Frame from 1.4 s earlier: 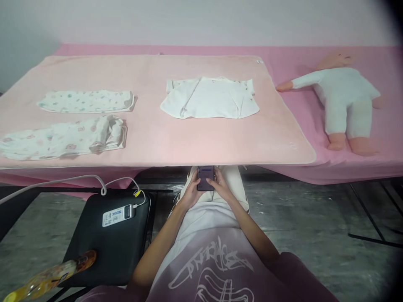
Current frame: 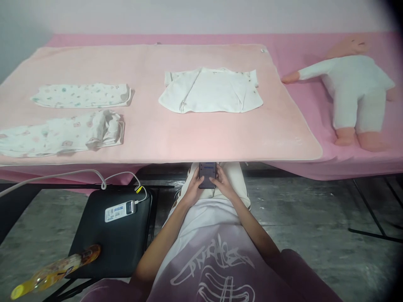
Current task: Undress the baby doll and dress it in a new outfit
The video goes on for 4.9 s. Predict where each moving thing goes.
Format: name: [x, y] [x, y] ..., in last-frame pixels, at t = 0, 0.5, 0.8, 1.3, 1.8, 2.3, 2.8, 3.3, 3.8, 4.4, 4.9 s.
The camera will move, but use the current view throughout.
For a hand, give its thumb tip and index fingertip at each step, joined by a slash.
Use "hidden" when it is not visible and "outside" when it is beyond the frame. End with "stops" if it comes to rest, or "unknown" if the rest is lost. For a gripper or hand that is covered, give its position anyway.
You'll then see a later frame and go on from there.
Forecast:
left hand: [205, 175]/[204, 164] [202, 172]/[203, 165] [199, 171]/[203, 164] [203, 172]/[204, 164] [200, 170]/[204, 164] [198, 170]/[203, 164] [203, 173]/[204, 163] [204, 176]/[203, 164] [201, 172]/[203, 163] stops
right hand: [210, 176]/[211, 160] [203, 185]/[213, 161] [206, 180]/[213, 161] [211, 177]/[211, 162] [208, 176]/[210, 162] [208, 180]/[211, 162] [213, 176]/[211, 162] [213, 175]/[210, 163] [207, 176]/[210, 164] [211, 176]/[210, 164] [211, 176]/[211, 164]

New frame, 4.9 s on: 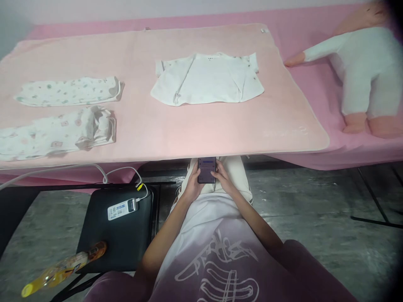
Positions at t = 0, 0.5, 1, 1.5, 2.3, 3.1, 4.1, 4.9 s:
right hand: [211, 171]/[210, 159] [208, 169]/[210, 159] [211, 171]/[210, 158] [209, 174]/[210, 157] [210, 175]/[210, 157] [211, 173]/[210, 157] [201, 180]/[210, 157] [209, 172]/[210, 157]

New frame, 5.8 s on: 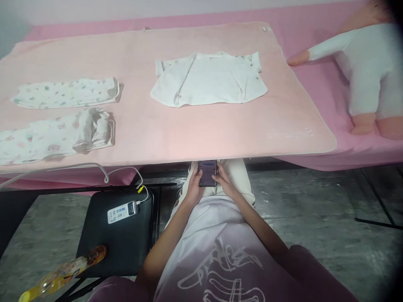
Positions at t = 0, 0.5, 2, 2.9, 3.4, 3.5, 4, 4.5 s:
right hand: [212, 175]/[211, 159] [210, 176]/[212, 159] [202, 181]/[211, 159] [210, 175]/[211, 159] [211, 173]/[211, 160] [211, 174]/[211, 160] [211, 178]/[211, 160] [208, 178]/[211, 159]

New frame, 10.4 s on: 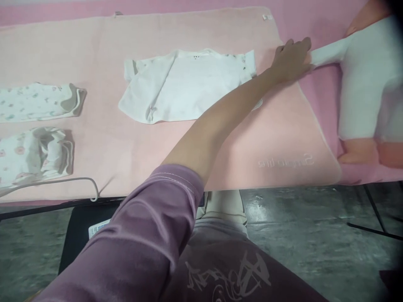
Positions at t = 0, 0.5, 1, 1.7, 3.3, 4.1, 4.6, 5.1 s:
baby doll with white body: [377, 67] outside [230, 56] [218, 79] [223, 76] [199, 75] [180, 80] [182, 80]
left hand: [311, 67]/[312, 58] outside [160, 36]/[155, 45] [158, 54]/[158, 58] unknown

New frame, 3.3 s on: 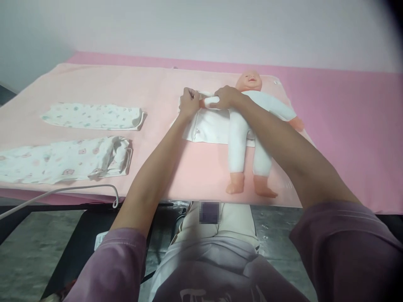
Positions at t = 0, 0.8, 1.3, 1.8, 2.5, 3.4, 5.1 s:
baby doll with white body: [251, 116] [232, 114] [218, 115] [216, 113] hidden [219, 115] [223, 111]
white baby wrap shirt: hidden [223, 121] [222, 121] [226, 118] [232, 119] [223, 117] [223, 114]
right hand: [205, 109]/[214, 103] [251, 104]/[254, 92] [235, 108]/[241, 92] [240, 124]/[241, 127] [262, 93]/[264, 99] [266, 115]/[266, 107] [263, 113]/[264, 111]

